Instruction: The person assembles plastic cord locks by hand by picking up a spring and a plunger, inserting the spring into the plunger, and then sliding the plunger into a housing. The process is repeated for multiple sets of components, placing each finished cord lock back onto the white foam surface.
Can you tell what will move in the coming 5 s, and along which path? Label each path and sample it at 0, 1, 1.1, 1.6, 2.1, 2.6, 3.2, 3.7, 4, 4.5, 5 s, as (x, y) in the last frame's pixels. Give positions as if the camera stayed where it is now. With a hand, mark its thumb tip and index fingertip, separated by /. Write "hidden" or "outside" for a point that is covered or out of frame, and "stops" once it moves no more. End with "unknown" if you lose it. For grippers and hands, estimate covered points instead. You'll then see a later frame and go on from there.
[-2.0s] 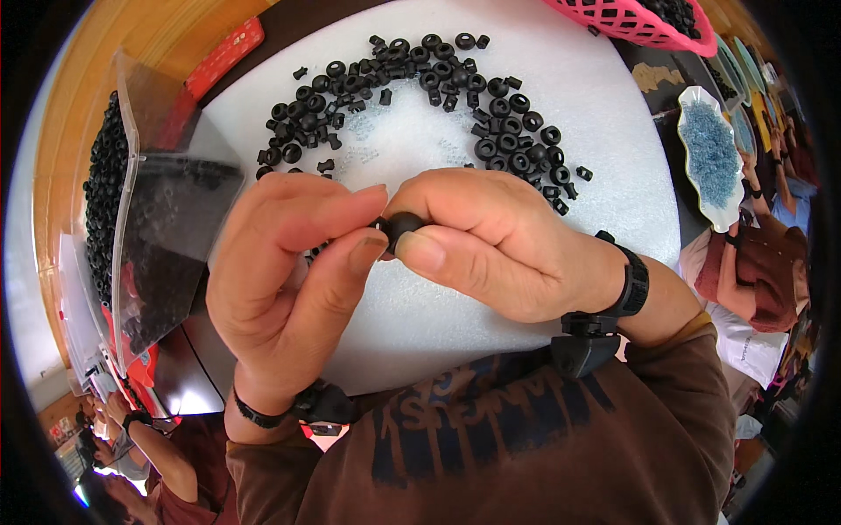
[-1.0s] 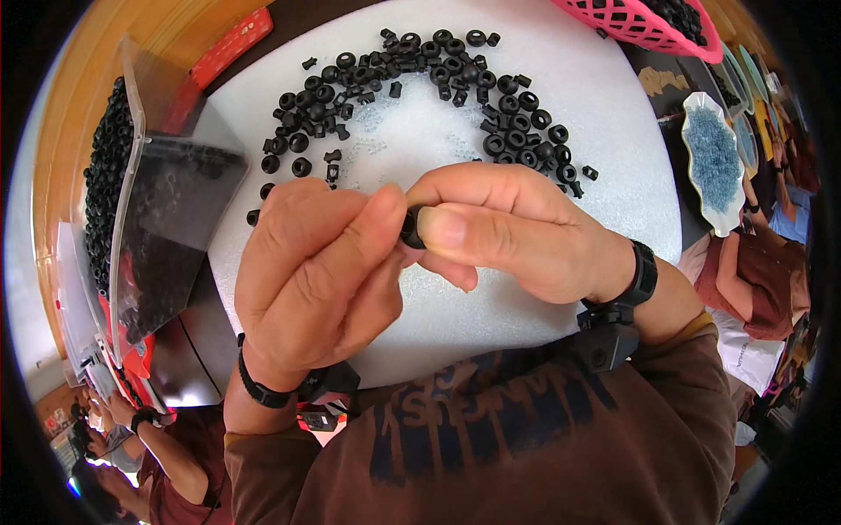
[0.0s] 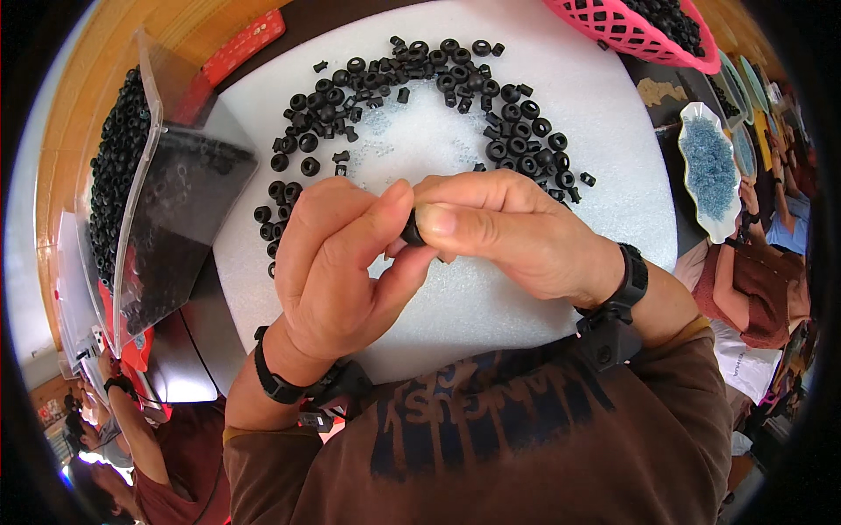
round black cord lock housing: (414, 228) (421, 230) (421, 230) (414, 248) (419, 285) (416, 287) (422, 266) (427, 330) (427, 367) (441, 342) (583, 169)
black slotted plunger: hidden hidden hidden hidden hidden (401, 274) (406, 258) (403, 312) (401, 361) (411, 334) (567, 173)
left hand: (414, 237)/(408, 184) (428, 244)/(417, 185) (428, 245)/(416, 186) (429, 254)/(378, 228) (429, 278)/(369, 281) (439, 272)/(361, 291) (439, 279)/(377, 275) (399, 316)/(393, 333) (377, 330)/(389, 348) (310, 271)/(353, 320) (367, 239)/(354, 272)
right hand: (435, 210)/(404, 253) (438, 209)/(407, 208) (438, 211)/(407, 209) (432, 228)/(409, 238) (423, 265)/(428, 287) (417, 261)/(431, 296) (420, 241)/(440, 272) (435, 262)/(447, 332) (448, 352)/(435, 376) (474, 333)/(445, 353) (591, 225)/(566, 160)

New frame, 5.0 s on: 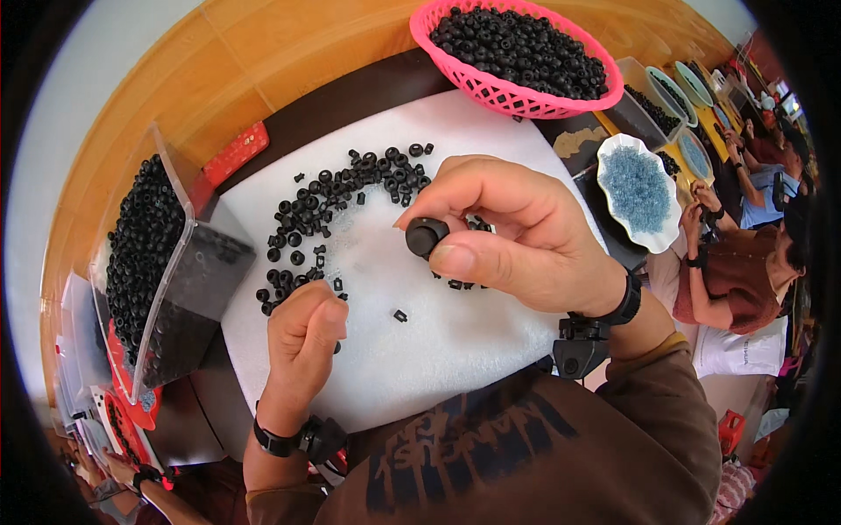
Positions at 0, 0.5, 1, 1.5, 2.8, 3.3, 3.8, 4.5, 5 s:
round black cord lock housing: hidden hidden hidden hidden (378, 196) (366, 251) (385, 194) (395, 169) (390, 179)
left hand: (339, 304)/(334, 332) (352, 302)/(339, 325) (352, 290)/(341, 302) (321, 245)/(317, 241) (371, 213)/(375, 191) (358, 273)/(358, 233) (347, 270)/(348, 254) (359, 248)/(357, 240) (402, 245)/(408, 239)
right hand: (434, 263)/(423, 234) (555, 33)/(513, 38) (430, 128)/(412, 146) (448, 110)/(430, 125) (425, 137)/(412, 154) (386, 257)/(363, 234) (402, 174)/(384, 194) (407, 169)/(389, 171) (397, 172)/(374, 178)

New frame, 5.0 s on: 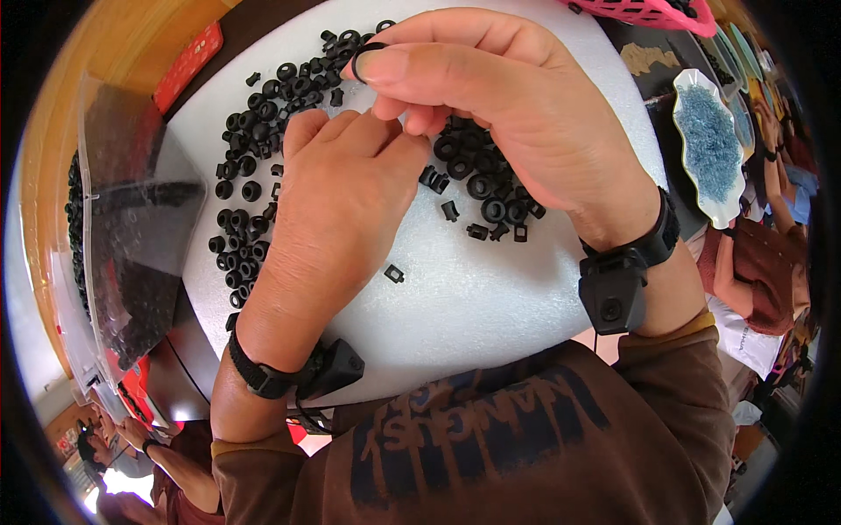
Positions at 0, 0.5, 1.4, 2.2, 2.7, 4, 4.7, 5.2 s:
round black cord lock housing: (369, 62) (363, 90) hidden (365, 92) (367, 100) (362, 165) (366, 93) (342, 147)
small metal spring: hidden hidden hidden hidden hidden hidden (357, 82) (331, 143)
left hand: (399, 166)/(409, 156) (381, 169)/(392, 155) (356, 198)/(358, 160) (357, 185)/(339, 167) (351, 182)/(340, 172) (319, 202)/(336, 161) (338, 223)/(335, 205) (378, 282)/(386, 264)
right hand: (380, 47)/(339, 62) (383, 101)/(346, 101) unknown

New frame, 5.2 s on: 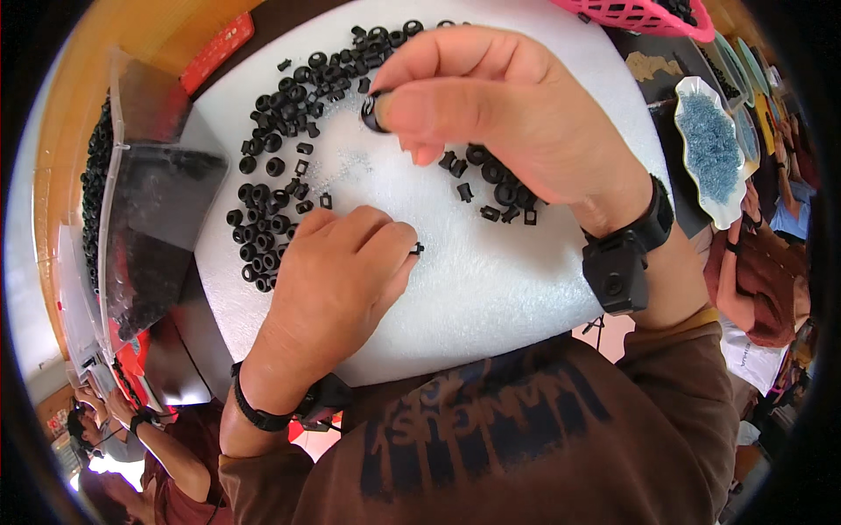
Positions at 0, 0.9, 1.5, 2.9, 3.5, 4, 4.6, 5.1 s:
round black cord lock housing: (377, 112) (377, 194) (380, 196) (368, 203) (371, 221) (381, 219) (379, 231) (383, 252)
black slotted plunger: (417, 248) (347, 193) (361, 194) (353, 200) (352, 207) (358, 205) hidden hidden
left hand: (391, 262)/(401, 243) (329, 211)/(319, 172) (351, 219)/(336, 182) (371, 224)/(340, 169) (373, 234)/(338, 179) (389, 230)/(351, 175) (400, 230)/(338, 211) (399, 250)/(347, 231)
right hand: (393, 103)/(369, 96) (398, 214)/(376, 185) (392, 208)/(378, 193) (378, 192)/(356, 194) (366, 198)/(358, 215) (371, 189)/(361, 209) (371, 206)/(376, 225) (353, 213)/(394, 239)

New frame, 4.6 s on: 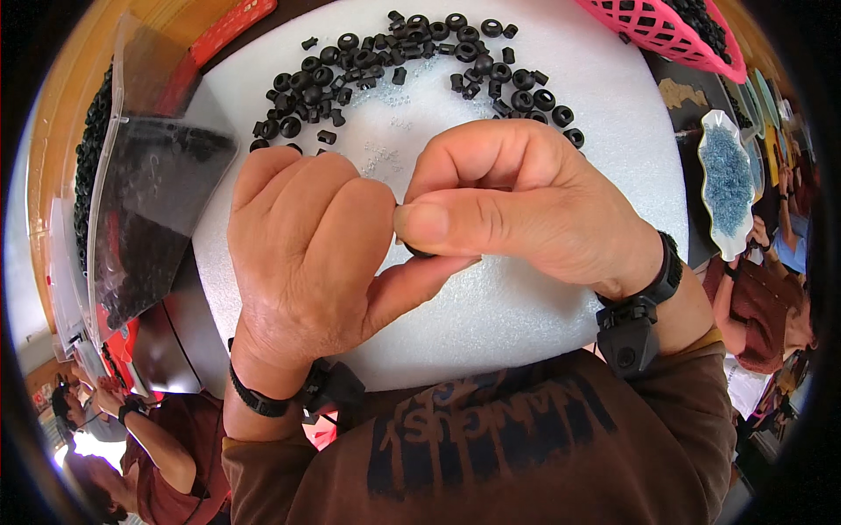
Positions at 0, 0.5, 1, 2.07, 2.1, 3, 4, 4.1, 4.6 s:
round black cord lock housing: (419, 243) (420, 266) (426, 264) (415, 261) (415, 258) hidden hidden hidden hidden
round black cord lock housing: (491, 28) (491, 28) (491, 28) (491, 28) (491, 28) (491, 28) (491, 28) (491, 28) (562, 15)
left hand: (433, 239)/(371, 215) (430, 260)/(377, 237) (446, 257)/(380, 232) (409, 241)/(383, 260) (398, 229)/(380, 261) (346, 159)/(356, 215) (451, 103)/(457, 87) (457, 79)/(460, 62) (484, 31)/(485, 19)
right hand: (424, 219)/(420, 238) (403, 225)/(437, 254) (421, 211)/(420, 248) (427, 231)/(423, 255) (428, 225)/(423, 254) outside outside/(565, 6) outside/(562, 7) (580, 3)/(560, 11)

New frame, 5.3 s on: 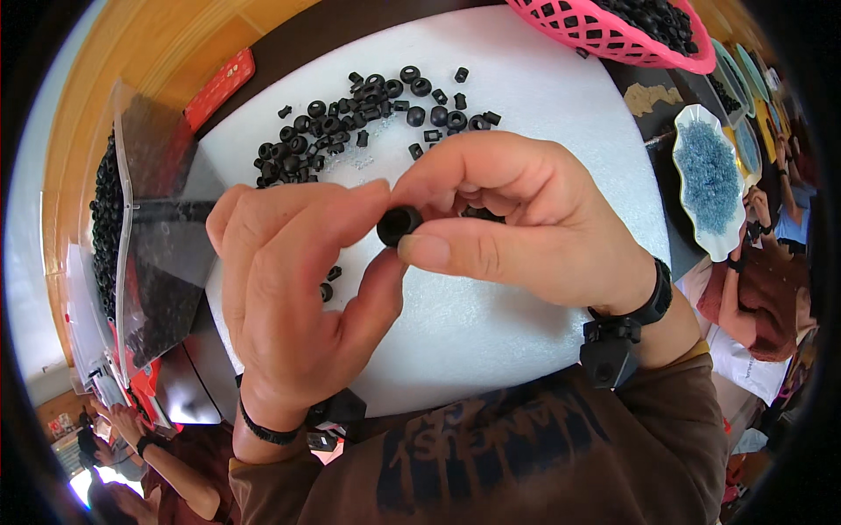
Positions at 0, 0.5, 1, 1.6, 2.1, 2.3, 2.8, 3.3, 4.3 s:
round black cord lock housing: (398, 226) (444, 100) (457, 83) (453, 76) (451, 70) (456, 66) (461, 67) (439, 101) (422, 135)
small metal spring: hidden hidden hidden hidden (407, 170) (379, 220) hidden hidden hidden
left hand: (353, 255)/(363, 195) (353, 212)/(350, 187) (343, 209)/(343, 201) (425, 186)/(435, 171) (396, 181)/(393, 169) (357, 235)/(356, 223) (362, 343)/(360, 340) (352, 334)/(351, 338) (338, 330)/(337, 330)
right hand: (427, 259)/(397, 206) (454, 90)/(440, 102) (457, 80)/(458, 88) (464, 68)/(460, 87) (456, 66)/(463, 91) (464, 68)/(465, 88) (474, 65)/(473, 81) (445, 100)/(449, 106) (433, 128)/(432, 132)

